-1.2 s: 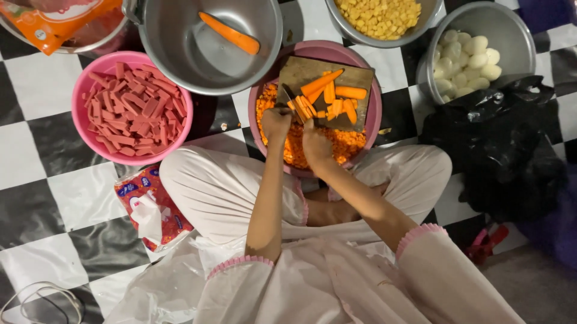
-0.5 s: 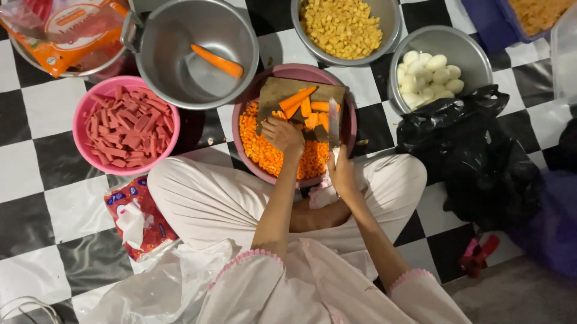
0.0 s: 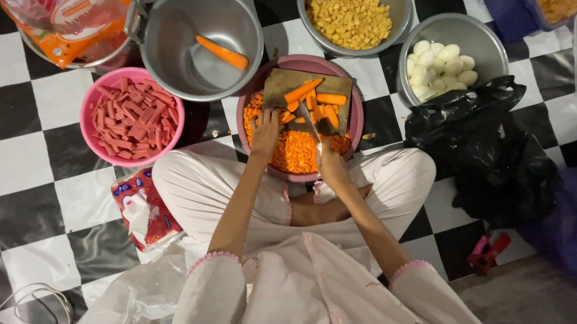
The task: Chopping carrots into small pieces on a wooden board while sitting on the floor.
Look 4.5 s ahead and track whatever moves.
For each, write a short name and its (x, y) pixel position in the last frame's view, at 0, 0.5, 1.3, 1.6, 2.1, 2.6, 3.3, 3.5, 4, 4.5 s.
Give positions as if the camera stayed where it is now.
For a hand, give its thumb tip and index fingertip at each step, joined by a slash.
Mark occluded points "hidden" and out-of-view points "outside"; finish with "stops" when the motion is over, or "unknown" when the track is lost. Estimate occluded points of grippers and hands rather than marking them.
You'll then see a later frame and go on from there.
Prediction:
kitchen knife: (311, 126) (298, 123) (295, 109) (295, 115) (292, 114) (292, 107) (285, 112) (293, 114) (285, 114) (283, 107)
right hand: (317, 152)/(326, 144) (309, 145)/(312, 140) (311, 131)/(315, 123) (308, 143)/(310, 134) (306, 139)/(306, 134) (304, 134)/(307, 121) (298, 135)/(301, 128) (303, 136)/(308, 128) (301, 139)/(303, 131) (299, 134)/(301, 121)

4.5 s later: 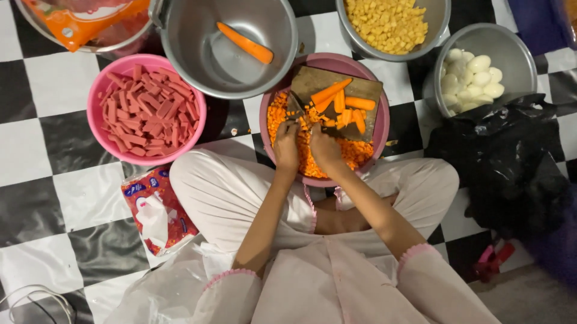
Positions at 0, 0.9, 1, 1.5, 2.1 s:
kitchen knife: (302, 111) (302, 115) (300, 117) (301, 122) (360, 150)
bunch of carrot strips: (300, 122) (302, 122) (303, 119) (309, 123) (322, 124)
left hand: (299, 128)/(301, 127) (298, 126)/(298, 128) (297, 126)/(297, 127) (298, 130)/(300, 132) (341, 130)/(330, 121)
right hand: (317, 139)/(319, 125) (316, 141)/(318, 131) (318, 145)/(318, 133) (316, 148)/(316, 139) (350, 170)/(361, 163)

